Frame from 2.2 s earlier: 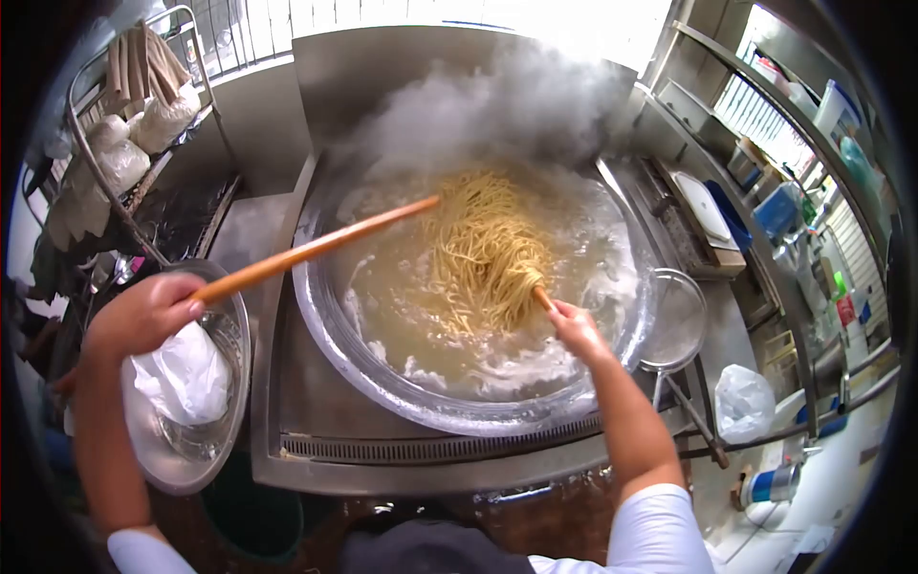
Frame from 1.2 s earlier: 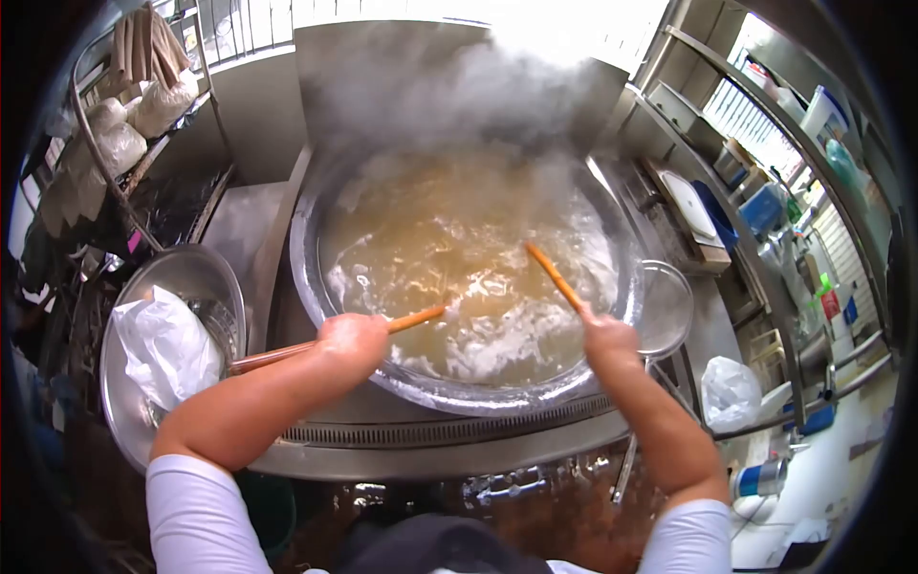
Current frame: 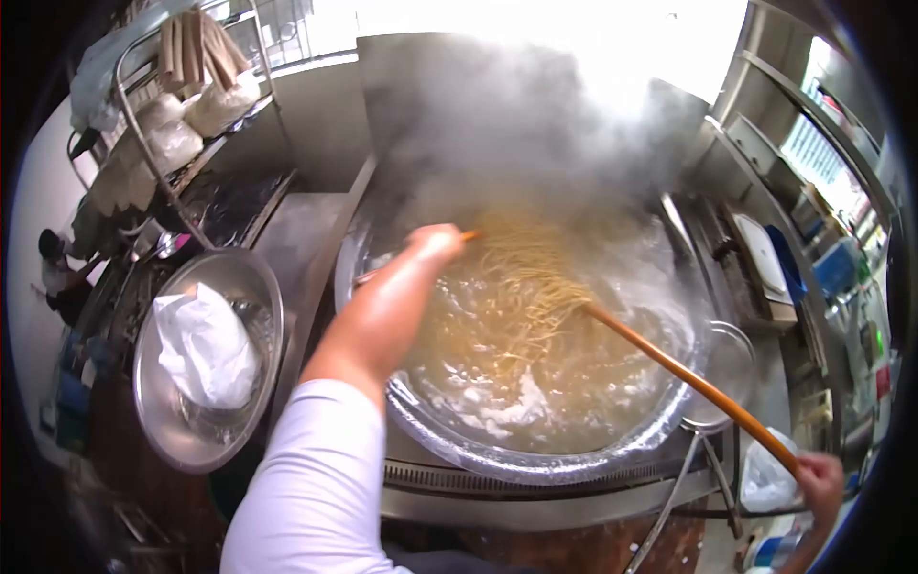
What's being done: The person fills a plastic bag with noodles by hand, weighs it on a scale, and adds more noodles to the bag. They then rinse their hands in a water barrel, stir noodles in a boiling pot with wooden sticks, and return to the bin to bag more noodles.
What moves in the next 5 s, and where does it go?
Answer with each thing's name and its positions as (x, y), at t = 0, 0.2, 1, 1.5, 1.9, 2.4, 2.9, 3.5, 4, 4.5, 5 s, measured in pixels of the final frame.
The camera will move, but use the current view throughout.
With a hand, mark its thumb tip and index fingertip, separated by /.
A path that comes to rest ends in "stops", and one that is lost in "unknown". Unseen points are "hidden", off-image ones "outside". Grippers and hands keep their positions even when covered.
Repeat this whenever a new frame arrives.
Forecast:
long wooden stick: (462, 238) (507, 240) (430, 356) (331, 418) (330, 257) (488, 307) (429, 373) (233, 315) (460, 224) (451, 292) (385, 374)
long wooden stick: (681, 373) (721, 381) (659, 424) (607, 355) (587, 321) (740, 416) (643, 400) (562, 376) (702, 409) (673, 337) (604, 447)
left hand: (448, 249)/(446, 246) (488, 257)/(485, 251) (397, 371)/(401, 361) (299, 430)/(299, 420) (298, 282)/(299, 275) (462, 322)/(462, 316) (405, 383)/(403, 377) (192, 346)/(197, 348) (446, 235)/(442, 231) (502, 297)/(504, 291) (367, 388)/(369, 378)
right hand: (797, 468)/(799, 456) (817, 467)/(816, 458) (734, 518)/(746, 478) (623, 380)/(624, 364) (596, 344)/(598, 332) (810, 466)/(808, 448) (665, 451)/(667, 427) (583, 404)/(584, 384) (782, 500)/(782, 477) (696, 361)/(693, 361) (619, 497)/(624, 469)

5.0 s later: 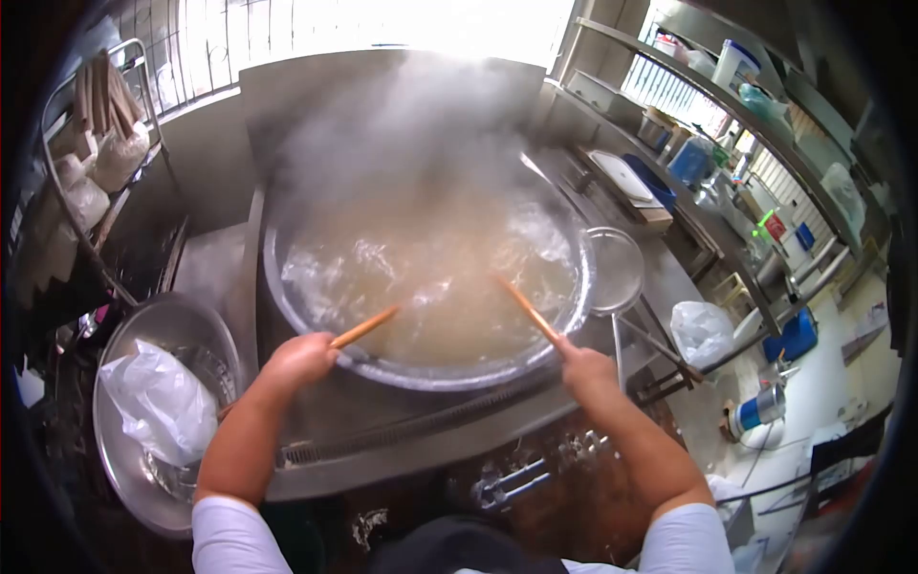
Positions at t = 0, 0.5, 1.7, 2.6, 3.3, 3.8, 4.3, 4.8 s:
long wooden stick: (341, 340) (279, 454) (315, 445) stops
long wooden stick: (538, 320) (435, 452) (344, 428) (375, 446) hidden hidden hidden hidden
white plastic bag: (159, 402) (159, 402) (167, 401) (191, 352) (701, 307) (692, 281) (704, 289) hidden
left hand: (333, 352)/(330, 348) (285, 514)/(283, 494) (115, 370)/(119, 379) (95, 306)/(118, 270) (721, 241)/(711, 240) (689, 257)/(679, 254) (697, 269)/(692, 264) (713, 555)/(704, 565)
right hand: (571, 356)/(563, 337) (612, 560)/(618, 523) (449, 535)/(461, 527) (539, 538)/(556, 517) (664, 553)/(659, 552) (668, 542)/(663, 546) (676, 540)/(670, 549) outside

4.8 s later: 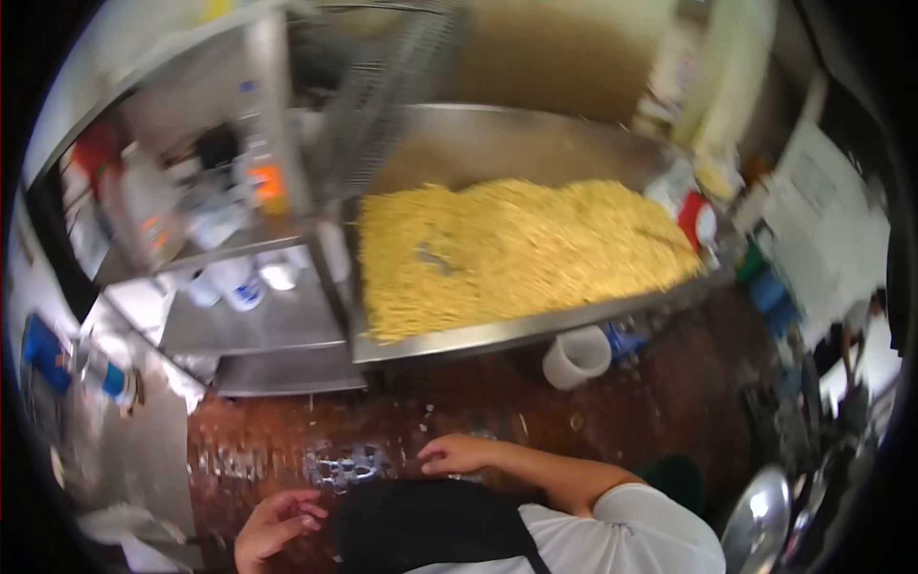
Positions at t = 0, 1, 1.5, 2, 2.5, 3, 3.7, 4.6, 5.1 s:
clear bag of noodles: hidden (724, 162) (719, 177) (713, 178) (711, 165) (690, 229) (677, 257) (659, 273) (669, 259)
left hand: (307, 519)/(313, 496) (651, 249)/(651, 254) (708, 236)/(693, 238) (720, 241)/(704, 247) (718, 226)/(699, 216) (689, 225)/(666, 209) (670, 249)/(659, 246) (667, 244)/(644, 239) (646, 262)/(635, 251)
right hand: (426, 471)/(423, 458) (717, 257)/(713, 258) (723, 158)/(728, 162) (719, 153)/(719, 155) (726, 123)/(721, 119) (679, 174)/(675, 180) (658, 263)/(650, 257) (636, 230)/(633, 238) (671, 240)/(663, 241)

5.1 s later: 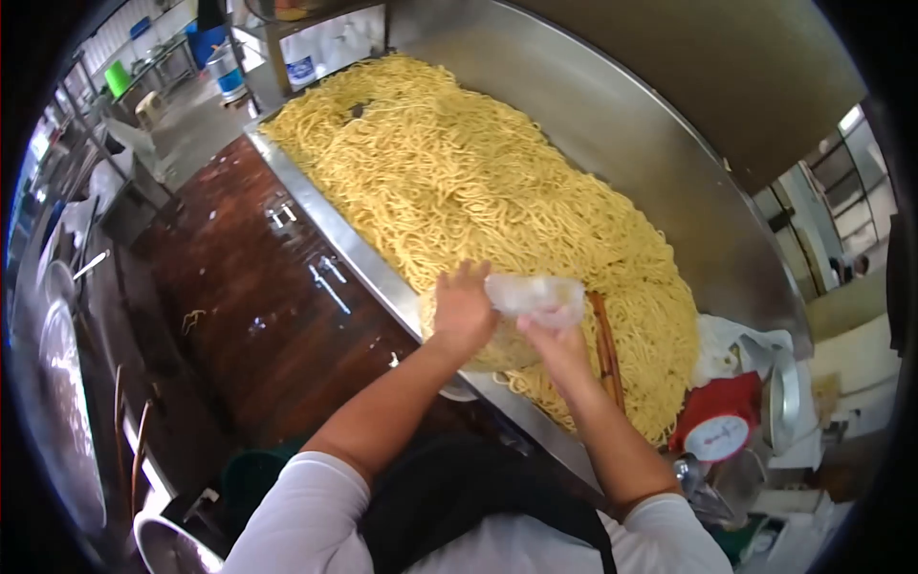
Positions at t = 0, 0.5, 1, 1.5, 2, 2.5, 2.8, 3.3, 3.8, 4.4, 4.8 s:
clear bag of noodles: (495, 333) (484, 317) (467, 318) (488, 314) (498, 344) (499, 336) (504, 341) (511, 347) (510, 342) (505, 342) (514, 344)
left hand: (491, 305)/(493, 273) (499, 311)/(497, 276) (499, 317)/(501, 280) (498, 327)/(488, 345) (494, 315)/(496, 307) (485, 309)/(511, 280) (477, 310)/(501, 309) (492, 318)/(473, 328) (484, 313)/(470, 327) (480, 316)/(471, 314) (490, 319)/(487, 313)
right hand: (529, 312)/(528, 302) (499, 306)/(483, 331) (499, 324)/(482, 320) (491, 328)/(485, 346) (511, 311)/(516, 315) (497, 294)/(494, 291) (490, 308)/(510, 277) (497, 322)/(497, 323) (481, 324)/(481, 329) (486, 323)/(484, 329) (479, 334)/(476, 335)

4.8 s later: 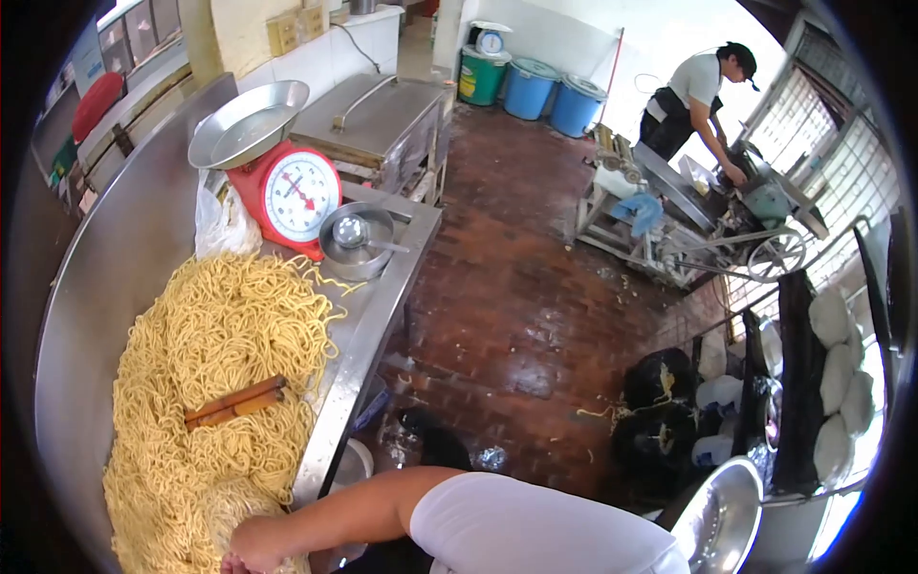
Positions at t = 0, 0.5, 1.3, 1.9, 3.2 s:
clear bag of noodles: (247, 519) (245, 515) (250, 517) (248, 525) outside
left hand: (233, 557)/(234, 551) (242, 557)/(234, 547) (247, 550)/(240, 548) (251, 554)/(241, 552) outside
right hand: (250, 560)/(255, 556) (254, 560)/(257, 552) (231, 555)/(235, 548) (230, 561)/(246, 566) (328, 160)/(355, 150)

